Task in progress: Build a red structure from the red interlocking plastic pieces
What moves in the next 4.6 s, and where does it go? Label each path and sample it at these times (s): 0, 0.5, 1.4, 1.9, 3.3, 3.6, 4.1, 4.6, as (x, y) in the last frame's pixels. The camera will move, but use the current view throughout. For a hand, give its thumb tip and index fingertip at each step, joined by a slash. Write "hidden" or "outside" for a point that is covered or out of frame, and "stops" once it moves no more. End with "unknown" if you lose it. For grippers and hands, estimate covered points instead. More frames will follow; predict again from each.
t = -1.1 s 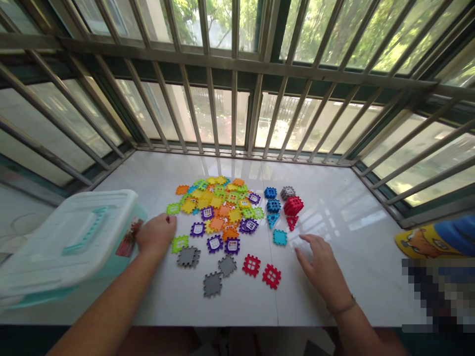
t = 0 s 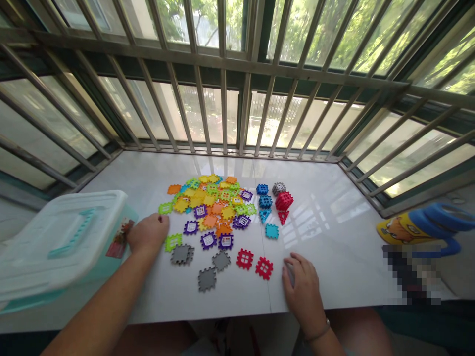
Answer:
red square window tile: (264, 268) (265, 268) (273, 262) (271, 261) (268, 264) (268, 265) (272, 257) (288, 206)
right hand: (286, 269)/(285, 262) (261, 276)/(264, 257) (276, 266)/(271, 264) (272, 270)/(272, 262) (267, 272)/(275, 251) (263, 271)/(270, 252) (266, 261)/(275, 245) (284, 210)/(293, 197)

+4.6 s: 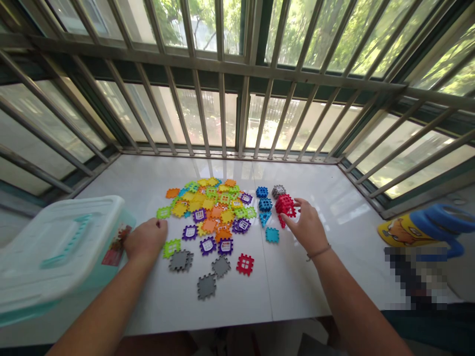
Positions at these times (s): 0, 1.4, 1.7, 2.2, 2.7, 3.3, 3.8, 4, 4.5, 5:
red square window tile: (245, 264) (245, 264) (245, 264) (245, 264) (244, 264) (267, 264) (262, 269) (260, 269) (258, 269) (261, 264)
right hand: (284, 213)/(293, 199) (283, 203)/(289, 187) (283, 203)/(288, 187) (281, 222)/(282, 209) (245, 277)/(244, 259) (270, 273)/(270, 268) (271, 279)/(269, 273) (270, 281)/(268, 277) (259, 279)/(263, 274) (260, 271)/(268, 277)

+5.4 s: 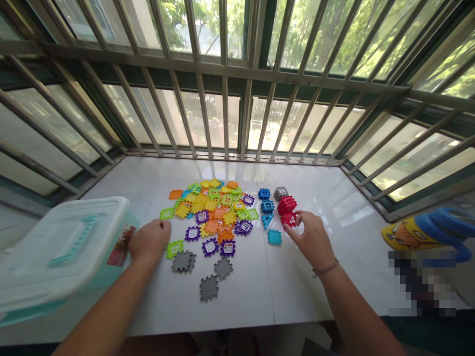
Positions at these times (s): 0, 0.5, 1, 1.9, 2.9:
red square window tile: (289, 219) (289, 201) stops
right hand: (287, 224)/(296, 227) (287, 205)/(295, 203) (287, 205)/(294, 200) (285, 204)/(290, 196) (306, 276)/(308, 266)

